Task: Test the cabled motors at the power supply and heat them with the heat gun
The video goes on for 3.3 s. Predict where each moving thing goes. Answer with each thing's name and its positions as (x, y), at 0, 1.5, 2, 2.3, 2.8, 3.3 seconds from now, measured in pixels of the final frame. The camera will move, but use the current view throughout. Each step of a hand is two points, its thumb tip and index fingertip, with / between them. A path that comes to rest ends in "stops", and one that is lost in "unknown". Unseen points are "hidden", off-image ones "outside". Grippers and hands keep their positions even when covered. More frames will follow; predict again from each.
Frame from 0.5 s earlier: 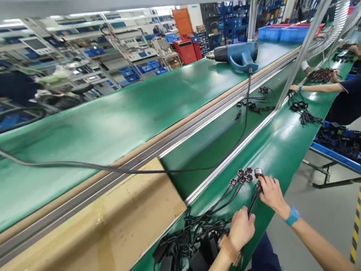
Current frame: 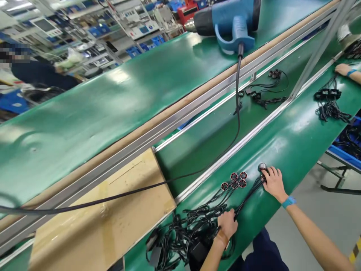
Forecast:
bunch of motors with black cables: (247, 197) (257, 185) (252, 191) (238, 202) (226, 234) (228, 225)
left hand: (234, 219)/(234, 214) (242, 179)/(246, 184) (232, 192)/(246, 213) (205, 215)/(224, 245) outside (187, 250)/(185, 240)
right hand: (264, 179)/(262, 170) (265, 171)/(265, 171) (271, 163)/(270, 158) (263, 166)/(262, 163) (246, 209)/(245, 212) (247, 209)/(245, 207)

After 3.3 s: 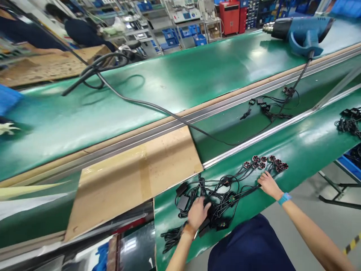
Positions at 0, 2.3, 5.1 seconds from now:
blue heat gun: (302, 32) (302, 32) (300, 44)
bunch of motors with black cables: (244, 193) hidden (264, 174)
left hand: (209, 203)/(206, 197) (251, 134)/(242, 128) unknown
right hand: (260, 186)/(259, 185) (277, 124)/(277, 122) (307, 34)/(311, 47)

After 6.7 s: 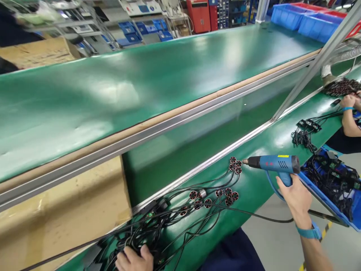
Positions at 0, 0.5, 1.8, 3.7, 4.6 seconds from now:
blue heat gun: (276, 165) (272, 164) (262, 157) (264, 164) (273, 170)
left hand: (146, 244)/(125, 244) (151, 237)/(128, 245) (152, 235)/(134, 242) (153, 235)/(129, 246) (185, 243)/(182, 262)
right hand: (280, 177)/(289, 176) (275, 176)/(283, 175) (265, 168)/(273, 166) (269, 176)/(277, 173) (277, 182)/(285, 180)

